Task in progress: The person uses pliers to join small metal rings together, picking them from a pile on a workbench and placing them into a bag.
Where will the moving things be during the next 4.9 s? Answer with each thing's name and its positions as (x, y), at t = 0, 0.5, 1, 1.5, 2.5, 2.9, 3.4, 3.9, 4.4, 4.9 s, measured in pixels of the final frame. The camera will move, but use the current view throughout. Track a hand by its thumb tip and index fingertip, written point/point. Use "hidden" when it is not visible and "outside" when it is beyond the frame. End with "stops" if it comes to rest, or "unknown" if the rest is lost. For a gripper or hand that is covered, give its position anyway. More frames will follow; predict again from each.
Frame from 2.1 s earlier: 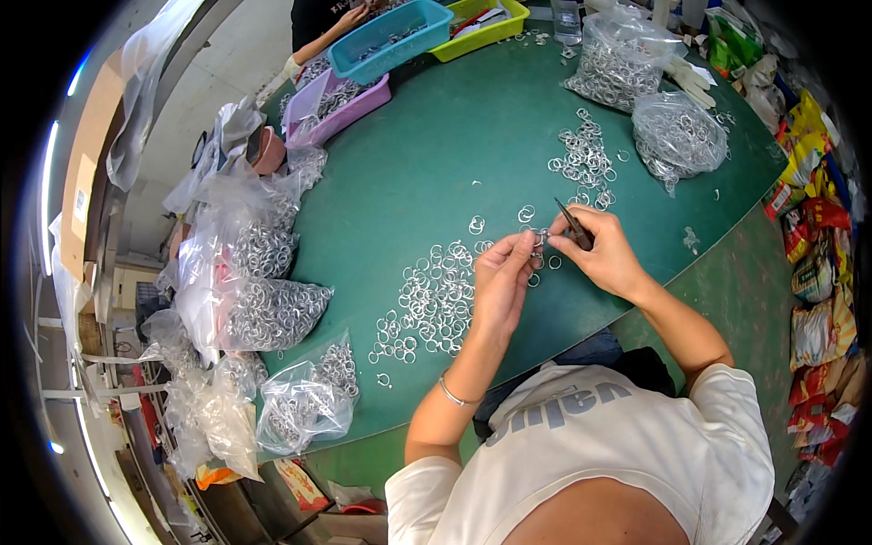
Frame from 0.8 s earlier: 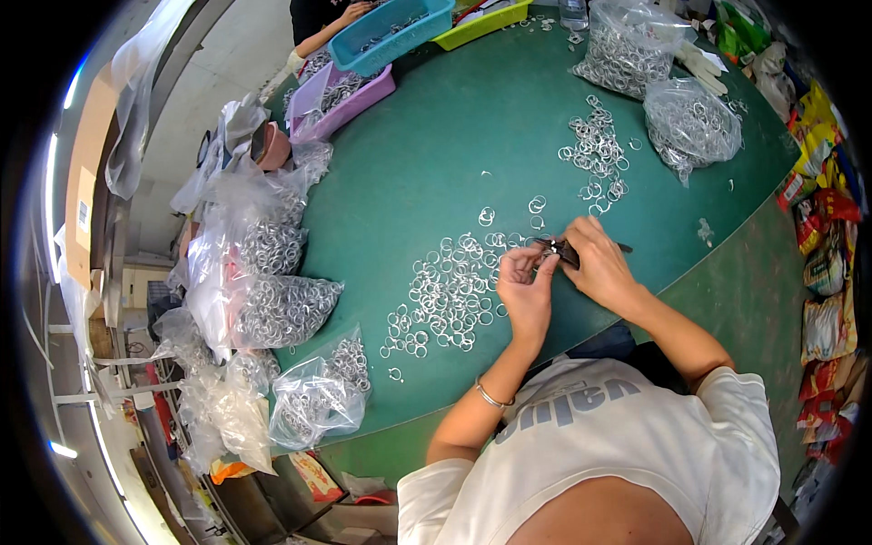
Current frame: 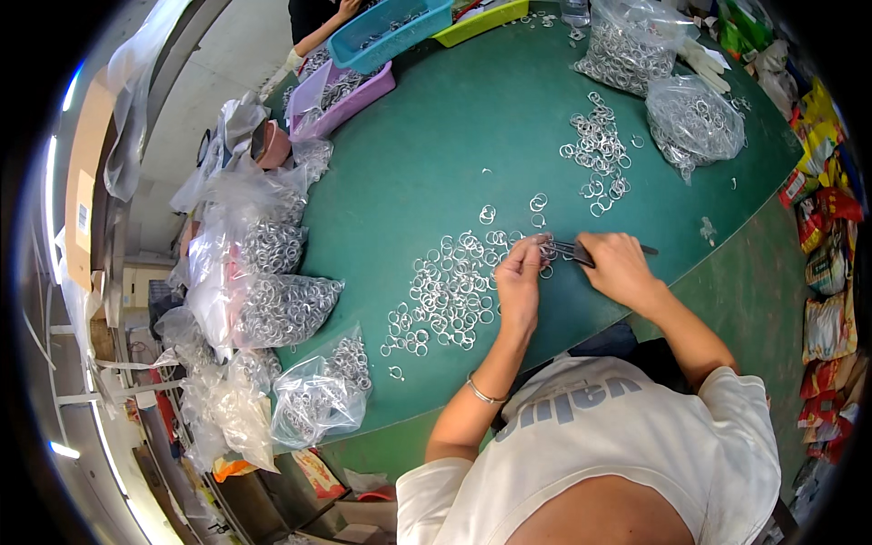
green-handled needle-nose pliers: (585, 255) (591, 240) (590, 242) (574, 240) (591, 233) (614, 187) (622, 181) (615, 193) (597, 232) (591, 244)
bunch of linked silver rings: (548, 249) (552, 248) (556, 248) (541, 245) (553, 240) (598, 196) hidden hidden hidden hidden
bunch of linked silver rings: hidden hidden hidden hidden hidden hidden (591, 189) (582, 200) (557, 202) (573, 239)
left hand: (539, 248)/(549, 239) (546, 253)/(543, 243) (542, 254)/(540, 247) (528, 246)/(529, 244) (538, 246)/(533, 243) (511, 219)/(507, 203) (578, 198)/(576, 185) (571, 195)/(570, 186) (558, 214)/(551, 203) (572, 249)/(559, 227)
right hand: (581, 259)/(585, 249) (563, 243)/(560, 241) (566, 235)/(568, 230) (548, 238)/(552, 247) (564, 228)/(563, 236) (604, 191)/(607, 186) (602, 186)/(608, 181) (588, 199)/(592, 202) (581, 231)/(598, 229) (585, 250)/(590, 234)

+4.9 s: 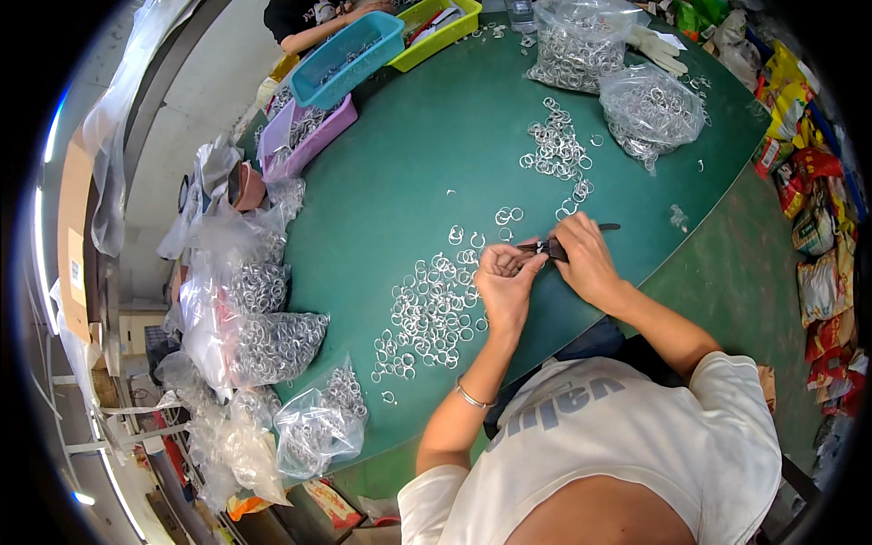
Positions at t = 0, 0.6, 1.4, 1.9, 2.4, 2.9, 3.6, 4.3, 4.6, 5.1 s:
green-handled needle-nose pliers: (560, 249) (560, 252) (566, 236) (573, 241) (566, 229) (564, 232) (551, 260) stops
bunch of linked silver rings: (541, 248) (544, 249) (534, 242) (535, 249) (537, 248) (538, 255) (520, 253) (538, 261) stops
left hand: (540, 258)/(525, 238) (546, 258)/(537, 238) (522, 244)/(525, 236) (524, 258)/(520, 248) (503, 260)/(500, 246) (528, 270)/(535, 248) (519, 257)/(515, 250) (543, 270)/(531, 237) (545, 274)/(527, 239) (544, 275)/(520, 238)
right hand: (555, 257)/(558, 240) (562, 255)/(565, 248) (542, 245)/(540, 247) (548, 239)/(551, 236) (536, 240)/(538, 243) (537, 245)/(535, 245) (538, 266)/(552, 258) (558, 271)/(558, 258) stops

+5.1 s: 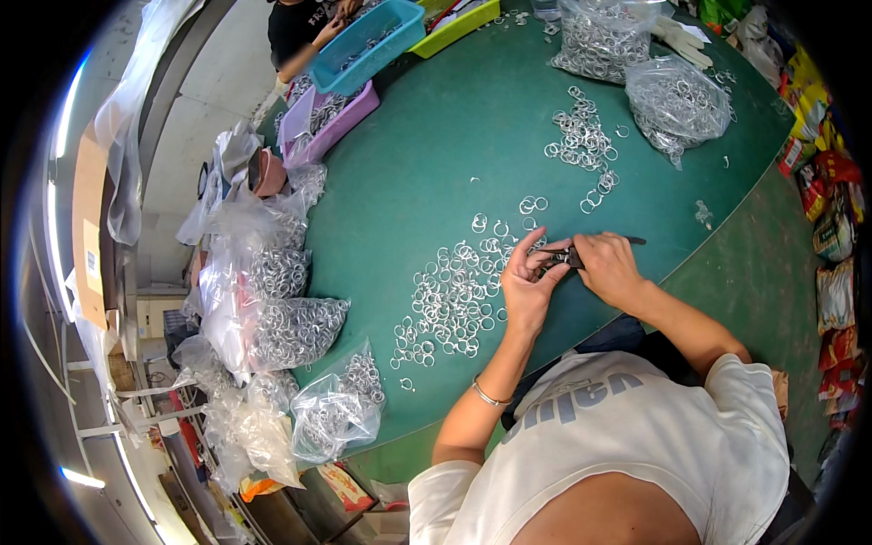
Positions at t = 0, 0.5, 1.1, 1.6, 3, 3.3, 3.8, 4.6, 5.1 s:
green-handled needle-nose pliers: (576, 256) (605, 245) (590, 255) (594, 228) (601, 171) (597, 155) (594, 171) (600, 189) (570, 224)
bunch of linked silver rings: (559, 256) (554, 248) (563, 249) (582, 237) hidden hidden hidden hidden hidden
bunch of linked silver rings: hidden hidden hidden hidden hidden hidden (577, 157) (568, 189) (530, 237)
left hand: (567, 266)/(544, 228) (541, 246)/(537, 228) (551, 254)/(554, 242) (525, 248)/(529, 242) (542, 219)/(536, 198) (532, 234)/(517, 209) (568, 313)/(552, 271) (492, 317)/(474, 294) (520, 251)/(512, 229)
right hand: (580, 261)/(580, 249) (580, 255)/(582, 257) (580, 253)/(577, 242) (587, 234)/(587, 227) (595, 176)/(601, 166) (588, 169)/(597, 154) (582, 176)/(588, 161) (571, 200)/(564, 188) (543, 236)/(543, 232)

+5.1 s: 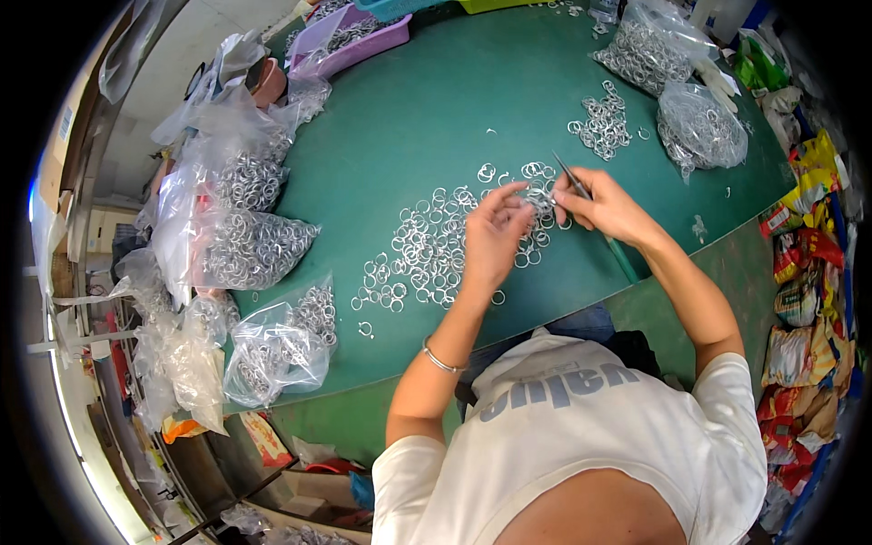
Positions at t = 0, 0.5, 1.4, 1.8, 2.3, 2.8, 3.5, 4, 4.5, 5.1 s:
green-handled needle-nose pliers: (585, 195) (547, 208) (572, 198) (575, 193) (575, 198) (568, 201) (550, 226) (556, 233) (579, 235) (583, 203)
bunch of linked silver rings: (541, 198) (461, 202) (522, 210) (527, 200) (536, 207) (526, 195) (531, 216) (539, 225) (522, 212) (546, 211)
left hand: (527, 209)/(524, 185) (461, 206)/(462, 185) (506, 217)/(508, 212) (514, 207)/(511, 189) (528, 218)/(527, 207) (514, 205)/(511, 193) (531, 229)/(525, 219) (542, 238)/(543, 221) (518, 212)/(528, 207) (532, 219)/(536, 203)
right hand: (556, 199)/(554, 196) (536, 218)/(537, 207) (536, 198)/(540, 200) (543, 191)/(545, 196) (541, 196)/(547, 200) (540, 206)/(551, 206) (539, 233)/(549, 211) (558, 242)/(568, 231) (567, 244)/(576, 239) (556, 205)/(553, 207)

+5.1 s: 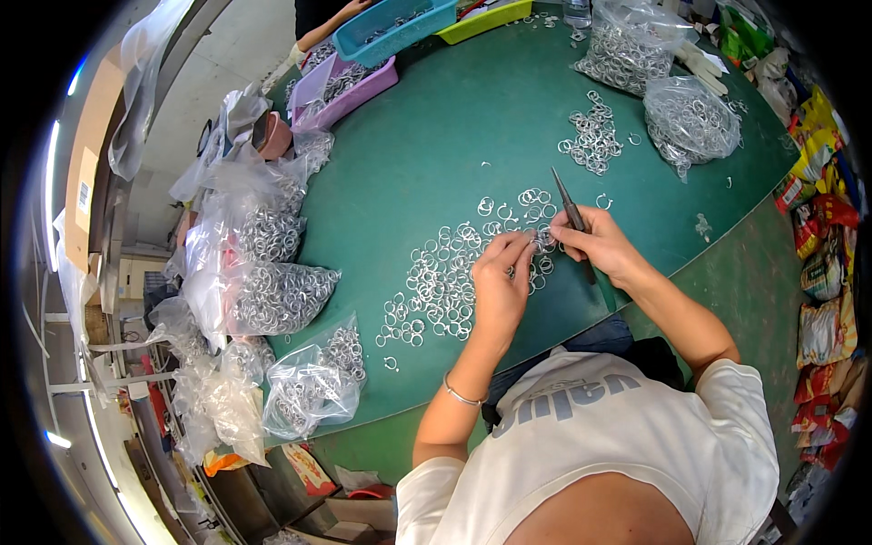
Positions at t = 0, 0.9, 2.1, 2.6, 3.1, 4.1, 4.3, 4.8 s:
green-handled needle-nose pliers: (578, 225) (561, 233) (568, 223) (569, 224) (573, 220) (576, 197) (645, 203) (783, 304)
left hand: (529, 248)/(531, 232) (523, 238)/(528, 229) (528, 241)/(526, 232) (525, 247)/(522, 237) (524, 254)/(525, 245) (476, 221)/(480, 213) (467, 229)/(475, 217) (485, 225)/(491, 215)
right hand: (551, 231)/(550, 232) (540, 237)/(542, 244) (546, 234)/(545, 236) (541, 229)/(542, 227) (546, 226)/(549, 226) (567, 202)/(569, 199) (627, 208)/(625, 204) (776, 287)/(772, 280)

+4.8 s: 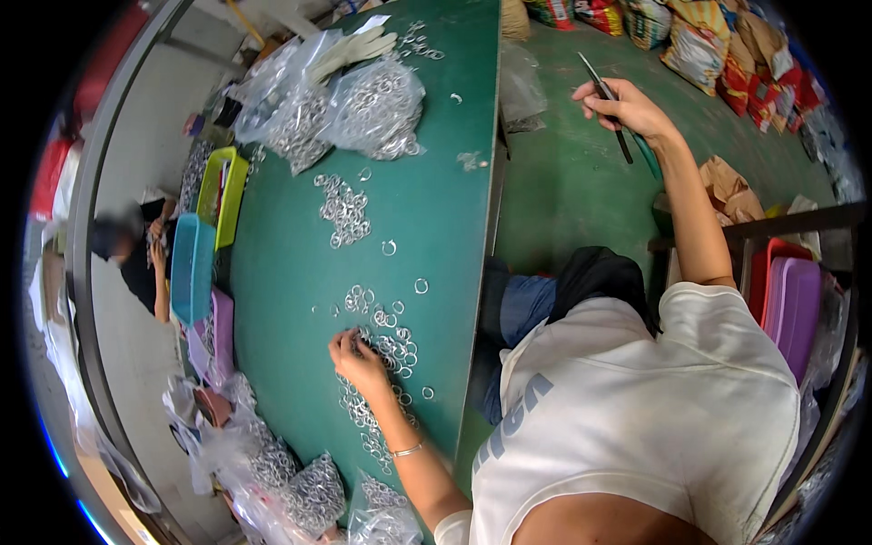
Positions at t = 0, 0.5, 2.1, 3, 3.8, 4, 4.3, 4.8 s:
green-handled needle-nose pliers: (609, 102) (641, 193) (596, 107) (372, 183) (332, 183) (326, 218) (334, 276) (332, 311)
bunch of linked silver rings: hidden hidden hidden (351, 204) (337, 211) (331, 245) (338, 304) (331, 338)
left hand: (358, 340)/(353, 330) (458, 217)/(446, 195) (455, 145)/(436, 140) (420, 340)/(377, 329) (385, 340)/(352, 332) (361, 313)/(329, 308) (345, 311)/(336, 300) (332, 349)/(323, 349)
right hand: (586, 102)/(578, 101) (639, 170)/(634, 179) (577, 106)/(574, 105) (371, 210)/(365, 192) (326, 201)/(329, 193) (320, 245)/(326, 241) (330, 301)/(334, 299) (323, 329)/(329, 328)

